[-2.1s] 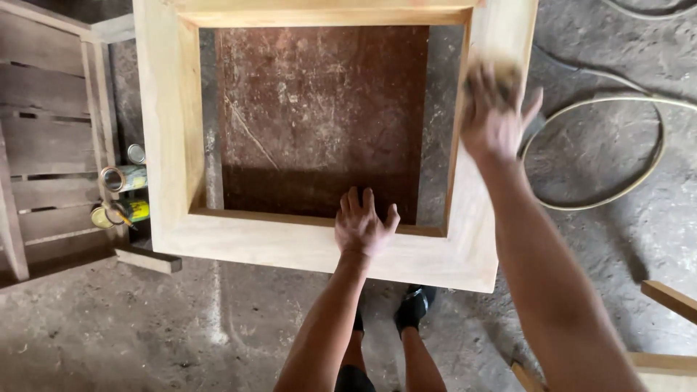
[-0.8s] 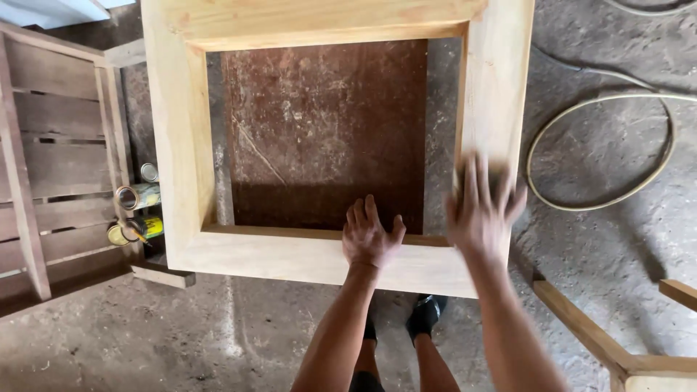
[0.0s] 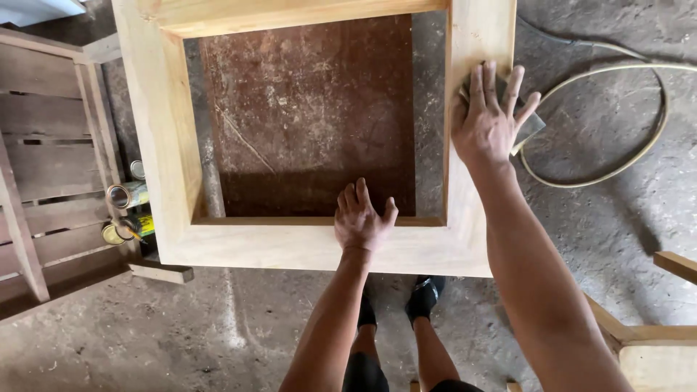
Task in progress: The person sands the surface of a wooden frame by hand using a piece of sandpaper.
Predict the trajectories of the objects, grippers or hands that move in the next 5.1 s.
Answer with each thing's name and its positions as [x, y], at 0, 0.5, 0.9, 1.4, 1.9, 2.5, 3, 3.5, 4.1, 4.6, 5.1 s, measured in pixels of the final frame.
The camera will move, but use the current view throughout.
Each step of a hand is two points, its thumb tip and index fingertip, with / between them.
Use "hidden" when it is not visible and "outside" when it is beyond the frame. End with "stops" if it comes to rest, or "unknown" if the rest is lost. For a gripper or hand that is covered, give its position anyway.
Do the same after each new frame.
light wooden rectangular frame: [318, 126] [318, 128] [320, 123] [319, 128] [318, 127] [319, 131] [318, 132] [315, 131] [304, 116] [332, 75] [332, 75]
folded dark sandpaper: [499, 109] [501, 91] [498, 180] [477, 169] [475, 150] [488, 145] [485, 200] [483, 203] [449, 229] [250, 258] [219, 284]
left hand: [388, 199]/[359, 179] [389, 202]/[359, 182] [389, 199]/[360, 180] [389, 202]/[360, 183] [389, 201]/[360, 182] [391, 204]/[362, 186] [389, 203]/[362, 185] [389, 205]/[361, 187] [370, 183]/[347, 165] [240, 277]/[215, 250] [200, 292]/[222, 274]
right hand: [461, 100]/[476, 72] [475, 77]/[480, 57] [474, 174]/[478, 150] [454, 175]/[460, 152] [453, 142]/[457, 121] [462, 145]/[465, 122] [457, 198]/[474, 172] [451, 202]/[475, 175] [428, 234]/[440, 211] [239, 266]/[229, 254] [218, 267]/[224, 262]

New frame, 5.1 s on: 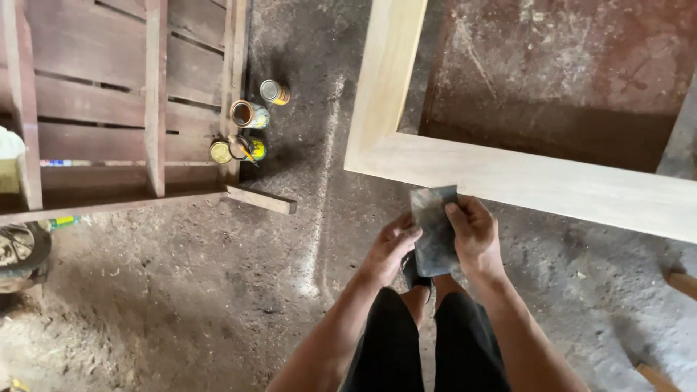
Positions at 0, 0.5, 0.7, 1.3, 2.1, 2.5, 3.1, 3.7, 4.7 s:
light wooden rectangular frame: [566, 49] [556, 24] [558, 42] [553, 53] [540, 56] [545, 50] [535, 74] [527, 72] [529, 64]
folded dark sandpaper: [435, 229] [380, 84] [372, 122] [364, 106] outside [391, 52] [441, 154] [471, 158] [378, 12]
left hand: [415, 232]/[427, 220] [399, 94]/[395, 69] [387, 132]/[385, 106] [374, 118]/[374, 87] [389, 25]/outside [403, 72]/[412, 56] [439, 173]/[462, 151] [465, 180]/[491, 167] [386, 32]/outside
right hand: [451, 204]/[444, 204] [470, 93]/[475, 106] [468, 101]/[475, 118] [465, 114]/[468, 126] [469, 111]/[471, 124] [474, 104]/[476, 117] [540, 139]/[536, 146] [536, 143]/[534, 154] [530, 153]/[523, 162]

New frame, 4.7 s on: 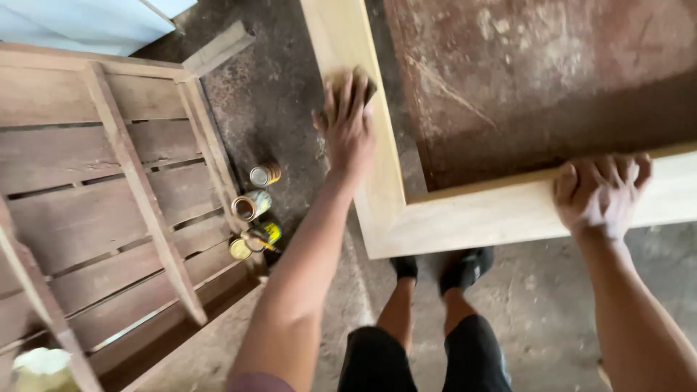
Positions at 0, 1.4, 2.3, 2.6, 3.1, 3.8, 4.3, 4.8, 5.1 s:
light wooden rectangular frame: [539, 54] [511, 56] [484, 79] [480, 69] [484, 71] [474, 78] [462, 101] [467, 88] [461, 89]
folded dark sandpaper: [351, 98] [333, 106] [318, 39] [327, 94] [323, 75] [315, 84] [313, 97] [303, 38] [299, 10]
left hand: [367, 111]/[362, 79] [348, 114]/[342, 85] [338, 45]/[334, 16] [339, 106]/[352, 95] [344, 85]/[349, 60] [331, 95]/[333, 72] [329, 109]/[323, 84] [317, 52]/[304, 26] [310, 22]/outside
right hand: [582, 177]/[577, 186] [380, 186]/[390, 196] [371, 196]/[382, 206] [373, 193]/[385, 204] [377, 193]/[388, 204] [361, 118]/[368, 124] [363, 116]/[368, 128] [363, 120]/[368, 133] [361, 126]/[367, 133]

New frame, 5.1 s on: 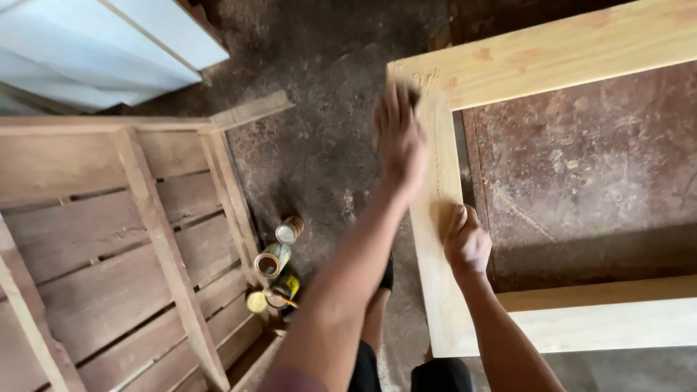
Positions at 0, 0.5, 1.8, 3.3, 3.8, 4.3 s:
light wooden rectangular frame: [583, 191] [587, 192] [587, 198] [582, 216] [641, 239] [687, 238]
folded dark sandpaper: [401, 103] [399, 110] [412, 238] [428, 227] [492, 335] [634, 311]
left hand: [412, 115]/[402, 90] [409, 116]/[403, 92] [430, 235]/[434, 211] [448, 235]/[452, 212] [479, 310]/[487, 303] [491, 267]/[477, 254]
right hand: [458, 211]/[456, 211] [459, 213]/[457, 212] [459, 215]/[455, 217] [476, 224]/[455, 223] [515, 336]/[498, 305] [621, 322]/[630, 301]

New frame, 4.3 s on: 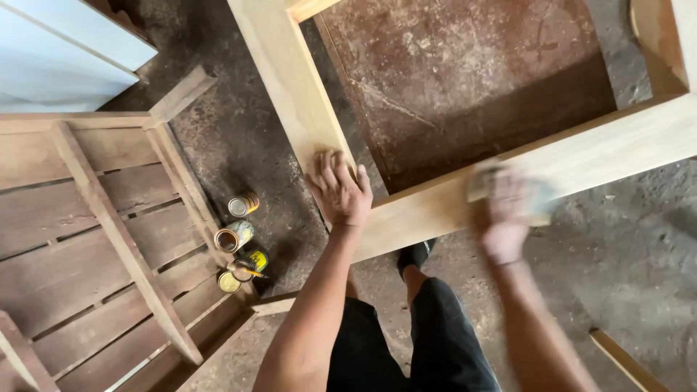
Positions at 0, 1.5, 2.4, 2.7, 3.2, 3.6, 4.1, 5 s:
light wooden rectangular frame: [479, 71] [473, 6] outside outside outside outside outside outside
folded dark sandpaper: [512, 196] [578, 123] hidden hidden hidden [514, 300] [577, 358] outside
left hand: [359, 162]/[339, 147] [327, 151]/[294, 145] [223, 102]/[227, 97] [177, 106]/[175, 56] [201, 268]/[145, 193] [317, 344]/[203, 315] [311, 373]/[200, 349] [326, 359]/[243, 339]
right hand: [505, 212]/[503, 184] [561, 124]/[555, 113] outside outside outside [449, 336]/[413, 308] [493, 347]/[451, 315] outside

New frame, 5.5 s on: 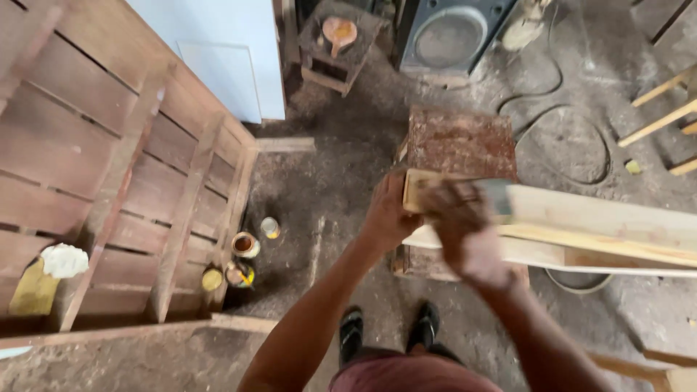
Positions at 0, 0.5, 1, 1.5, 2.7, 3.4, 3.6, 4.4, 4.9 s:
light wooden rectangular frame: [550, 231] [546, 232] [549, 218] [548, 224] [615, 225] [640, 238] [637, 238] [648, 239] [643, 232]
folded dark sandpaper: [481, 201] [469, 191] [565, 202] [527, 204] [564, 210] outside outside [672, 229] [677, 214]
left hand: [434, 219]/[416, 172] [432, 216]/[420, 175] [431, 219]/[423, 181] [438, 218]/[422, 171] [474, 223]/[488, 162] [514, 240]/[511, 182] [527, 251]/[514, 195] [535, 249]/[515, 198] [539, 246]/[519, 190]
right hand: [454, 213]/[440, 207] [447, 212]/[435, 202] [508, 207]/[497, 196] [470, 218]/[468, 199] [522, 229]/[516, 205] outside outside [629, 244]/[614, 238] [625, 232]/[613, 227]

